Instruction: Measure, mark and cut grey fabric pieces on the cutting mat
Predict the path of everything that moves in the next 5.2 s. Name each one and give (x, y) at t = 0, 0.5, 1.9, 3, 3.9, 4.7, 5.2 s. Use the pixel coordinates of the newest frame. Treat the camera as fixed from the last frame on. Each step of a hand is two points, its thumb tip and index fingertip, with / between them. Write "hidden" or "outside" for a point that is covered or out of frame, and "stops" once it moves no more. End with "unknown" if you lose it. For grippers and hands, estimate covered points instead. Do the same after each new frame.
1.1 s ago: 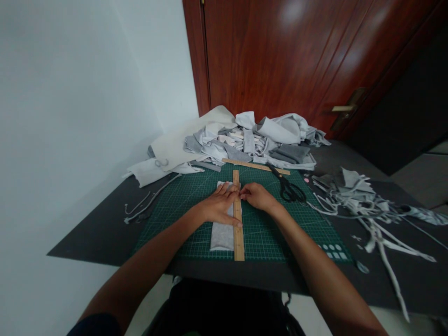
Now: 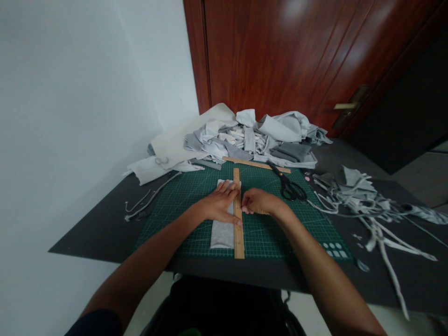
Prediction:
wooden ruler: (238, 210) (238, 210) (238, 206) (216, 208) (214, 208) (202, 201) (191, 193)
rectangular grey fabric piece: (223, 222) (223, 222) (223, 222) (223, 222) (223, 222) (223, 222) (212, 218)
black scissors: (284, 181) (284, 181) (282, 179) (279, 177) (231, 183) (233, 185) (236, 181)
pink tailor's chalk: (245, 209) (244, 210) (270, 195) stops
left hand: (241, 225)/(240, 190) (241, 224)/(240, 190) (239, 213)/(239, 192) (229, 199)/(223, 198) (226, 207)/(231, 190) (213, 203)/(219, 185) (230, 218)/(236, 196)
right hand: (247, 211)/(245, 212) (246, 212)/(244, 212) (288, 193)/(282, 186) (277, 173)/(279, 175) (228, 189)/(233, 181) (230, 188)/(236, 186) (237, 184)/(241, 182)

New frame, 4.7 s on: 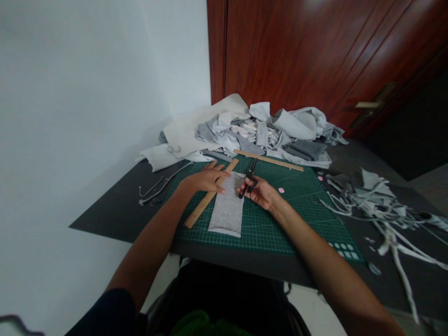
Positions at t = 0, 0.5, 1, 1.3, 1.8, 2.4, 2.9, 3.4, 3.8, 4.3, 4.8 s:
wooden ruler: (213, 191) (202, 183) stops
rectangular grey fabric piece: (228, 203) (230, 207) (229, 206) (232, 218) (235, 244) (234, 242) (232, 247) stops
black scissors: (249, 177) (252, 174) (257, 166) (257, 165) (260, 181) (277, 281) (271, 317) (263, 305) (262, 309) stops
left hand: (222, 194)/(229, 177) (240, 210)/(247, 189) (248, 215)/(247, 181) (251, 228)/(245, 188) (255, 237)/(244, 207) (250, 237)/(245, 206) (248, 236)/(246, 212) (244, 232)/(246, 211) stops
right hand: (243, 180)/(248, 179) (250, 177)/(254, 175) (256, 167)/(256, 169) (258, 166)/(257, 169) (262, 185)/(257, 184) (295, 325)/(280, 283) outside/(275, 335) outside/(264, 312) outside/(262, 316) outside/(263, 318) outside/(263, 323)

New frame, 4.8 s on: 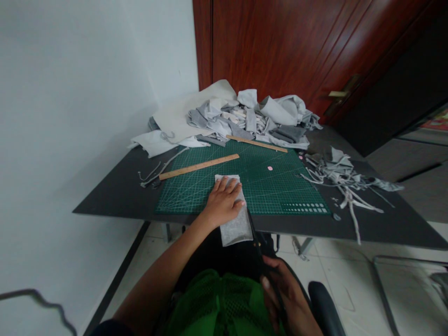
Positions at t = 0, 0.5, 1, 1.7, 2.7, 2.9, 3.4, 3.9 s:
black scissors: (259, 252) (258, 246) (257, 246) (257, 247) (256, 242) (254, 239) stops
right hand: (264, 278)/(260, 262) (260, 268)/(258, 254) (258, 267)/(257, 254) (258, 270)/(258, 256) (256, 260)/(255, 249) stops

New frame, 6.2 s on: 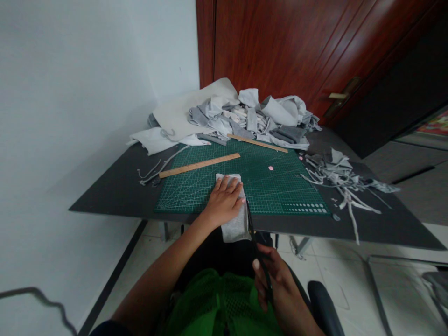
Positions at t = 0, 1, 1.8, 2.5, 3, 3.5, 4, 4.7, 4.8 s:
black scissors: (255, 240) (254, 236) (254, 236) (281, 226) (259, 241) (263, 246) (260, 249) stops
left hand: (243, 199)/(242, 185) (243, 200)/(242, 185) (243, 199)/(242, 185) (244, 202)/(245, 199) (240, 205)/(245, 202) (241, 210)/(245, 208) (241, 209)/(246, 209) (241, 212)/(245, 209) (241, 212)/(245, 209)
right hand: (254, 260)/(254, 248) (255, 252)/(255, 243) (254, 252)/(254, 243) (283, 240)/(281, 235) (270, 268)/(266, 258) (273, 270)/(269, 264) (270, 274)/(265, 267) (265, 274)/(257, 264) (263, 271)/(257, 261)

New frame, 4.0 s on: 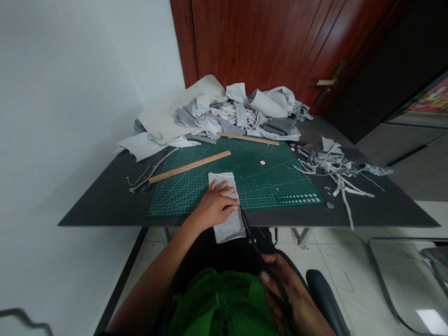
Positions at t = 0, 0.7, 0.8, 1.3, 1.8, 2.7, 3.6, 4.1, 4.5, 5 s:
black scissors: (253, 245) (252, 245) (252, 243) (251, 244) (251, 245) (273, 230) (255, 242) (262, 249) (255, 239) (253, 237)
left hand: (234, 207)/(239, 207) (235, 210)/(238, 207) (235, 210)/(238, 207) (235, 210)/(238, 207) (235, 210)/(239, 207) (237, 205)/(240, 194) (231, 197)/(229, 182) (238, 204)/(238, 195) stops
right hand: (263, 270)/(260, 263) (258, 270)/(253, 261) (256, 268)/(252, 258) (255, 268)/(253, 259) (257, 270)/(252, 259) (277, 248)/(275, 240) (266, 264)/(261, 256) (275, 276)/(269, 265) (265, 260)/(259, 253) (256, 256)/(253, 248)

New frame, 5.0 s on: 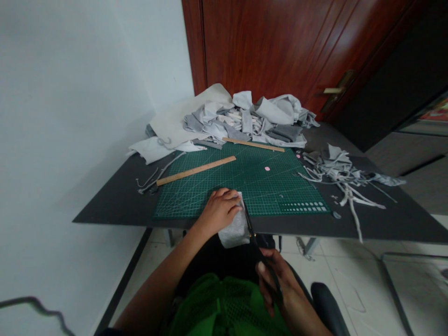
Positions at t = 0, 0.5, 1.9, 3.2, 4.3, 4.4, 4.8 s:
right hand: (259, 263)/(256, 255) (259, 267)/(255, 258) (257, 275)/(255, 259) (264, 281)/(256, 264) (255, 267)/(256, 257) stops

